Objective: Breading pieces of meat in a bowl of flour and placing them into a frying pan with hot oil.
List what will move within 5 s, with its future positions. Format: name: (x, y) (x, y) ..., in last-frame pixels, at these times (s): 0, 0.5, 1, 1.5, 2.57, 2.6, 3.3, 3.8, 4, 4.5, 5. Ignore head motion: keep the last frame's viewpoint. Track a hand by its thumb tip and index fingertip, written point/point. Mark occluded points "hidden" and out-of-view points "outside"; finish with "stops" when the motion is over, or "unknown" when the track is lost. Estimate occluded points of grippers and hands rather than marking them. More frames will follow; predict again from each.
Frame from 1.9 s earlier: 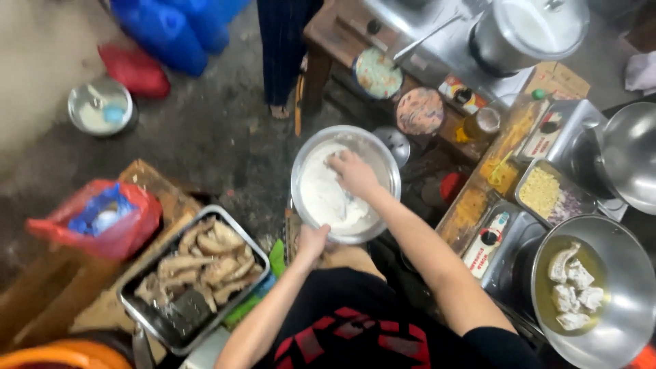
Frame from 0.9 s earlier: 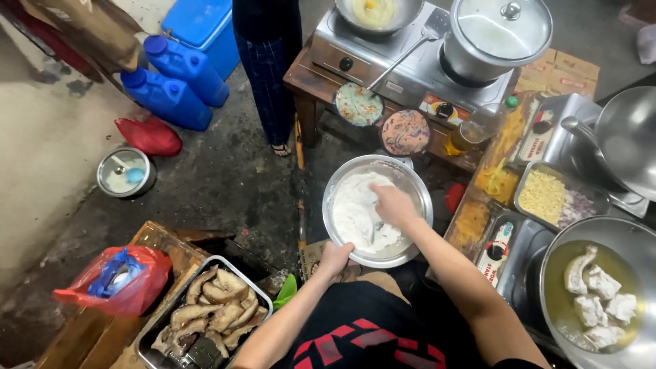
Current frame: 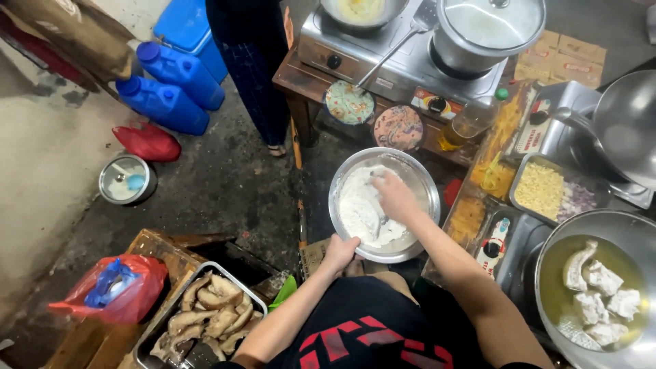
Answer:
steel bowl of flour: (384, 205) (377, 221) (370, 219) (370, 221) (423, 229) (423, 229) (417, 218) (417, 216) (403, 212) (381, 208) (367, 207)
flour-coated chunk of meat: (375, 184) (375, 196) (370, 197) (387, 204) (614, 269) (628, 272) (608, 265) (615, 260) stops
long flour-coated slice of meat: (367, 218) (356, 231) (352, 234) (359, 238) (411, 241) (411, 240) (403, 237) (401, 232) (388, 221) (378, 198) (358, 209)
left hand: (363, 239)/(347, 236) (352, 253)/(341, 249) (346, 256)/(333, 252) (349, 258)/(334, 256) (393, 267)/(392, 256) (393, 266)/(391, 257) (399, 250)/(376, 244) (396, 258)/(370, 253) (386, 259)/(367, 257) (362, 252)/(350, 249) (351, 246)/(338, 239)
right hand: (380, 196)/(371, 180) (384, 216)/(375, 204) (369, 216)/(364, 197) (383, 214)/(390, 198) (613, 278)/(622, 262) (628, 281)/(639, 262) (625, 277)/(629, 264) (401, 243)/(400, 217) (383, 233)/(383, 203) (381, 212)/(389, 181) (359, 222)/(365, 198)

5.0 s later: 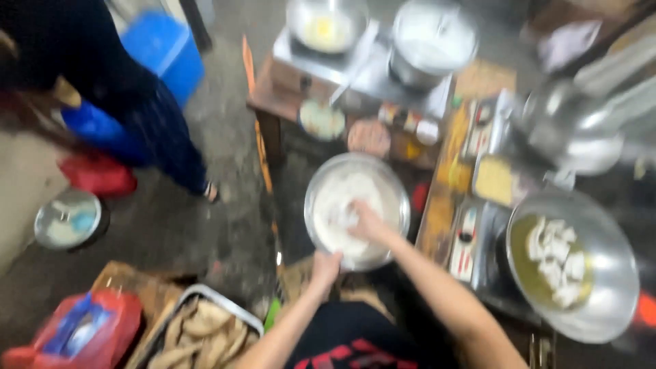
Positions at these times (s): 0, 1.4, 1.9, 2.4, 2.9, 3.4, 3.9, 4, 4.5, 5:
steel bowl of flour: (357, 211) (354, 210) (351, 209) (359, 218) (363, 216) (361, 214) (373, 216) (381, 217) (385, 222) (379, 224)
long flour-coated slice of meat: (344, 216) (333, 215) (330, 223) (350, 213) (345, 208) (348, 218) (379, 219) (390, 224) (547, 256) (527, 246)
left hand: (347, 249)/(331, 246) (346, 250)/(330, 249) (344, 250)/(328, 248) (346, 255)/(328, 256) (350, 254)/(333, 253) (349, 252)/(333, 252) (365, 250)/(343, 242) (369, 252)/(350, 243) (373, 257)/(352, 249) (369, 257)/(345, 254)
right hand: (348, 229)/(350, 206) (349, 230)/(344, 204) (345, 239)/(342, 215) (357, 227)/(355, 209) (361, 222)/(351, 211) (353, 235)/(358, 216) (374, 232)/(385, 217) (384, 237)/(393, 223) (531, 269)/(550, 269) (519, 260)/(532, 260)

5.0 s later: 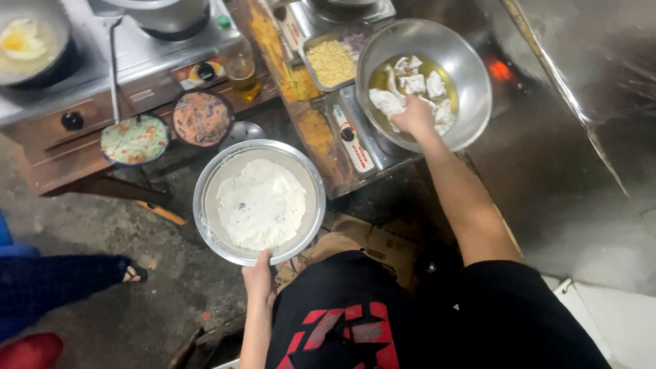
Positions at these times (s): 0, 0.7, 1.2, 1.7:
steel bowl of flour: (259, 203) (227, 227) (177, 302) (217, 356)
left hand: (272, 243)/(257, 251) (248, 270)/(239, 262) (222, 318)/(213, 322) (276, 328)/(267, 336)
right hand: (393, 118)/(402, 108) (296, 92)/(289, 66) outside (156, 178)/(143, 164)

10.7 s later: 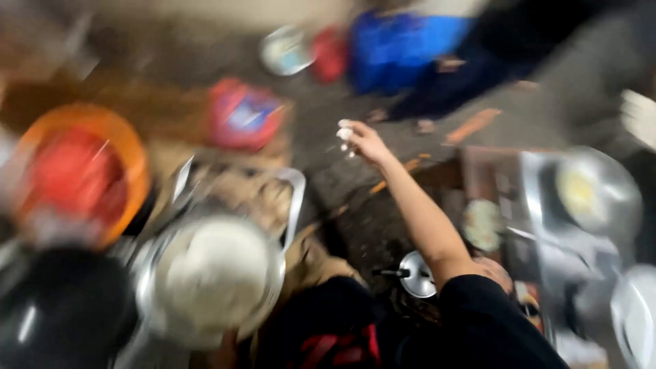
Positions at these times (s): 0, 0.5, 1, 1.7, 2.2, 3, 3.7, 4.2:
steel bowl of flour: hidden (218, 299) (234, 291) (236, 274) (243, 276) (237, 281) (231, 280) (230, 279)
small brown piece of meat: hidden hidden hidden (238, 187) (223, 266) (217, 271) (211, 271) (212, 269)
right hand: (342, 135)/(341, 124) (224, 189)/(220, 184) (220, 207)/(205, 181) (234, 196)/(233, 187) (239, 218)/(233, 212) (213, 173)/(208, 168) (218, 185)/(204, 181) (201, 198)/(195, 196)

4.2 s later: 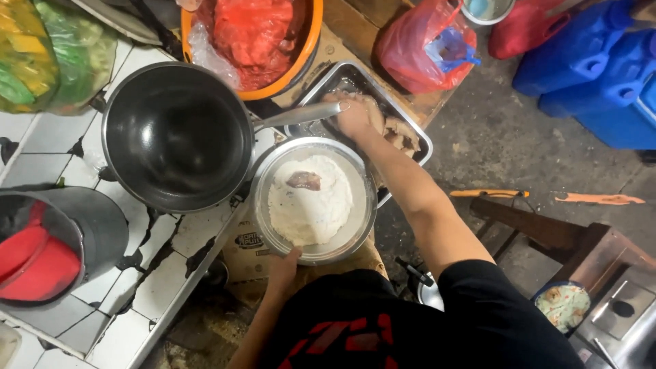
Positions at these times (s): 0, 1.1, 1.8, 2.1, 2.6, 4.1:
steel bowl of flour: (314, 200) (400, 200) (448, 225) (454, 223) (473, 226) (502, 244)
small brown piece of meat: (303, 180) (392, 174) hidden hidden hidden hidden
large brown slice of meat: (343, 104) (391, 204) (438, 222) (438, 211) (444, 209) (476, 223)
left hand: (309, 239)/(286, 244) (359, 239)/(346, 229) (402, 247)/(387, 228) (418, 247)/(394, 228) (433, 244)/(416, 238) (466, 252)/(445, 237)
right hand: (330, 107)/(325, 101) (397, 203)/(406, 178) (432, 233)/(442, 205) (436, 229)/(451, 199) (430, 231)/(440, 199) (464, 243)/(476, 209)

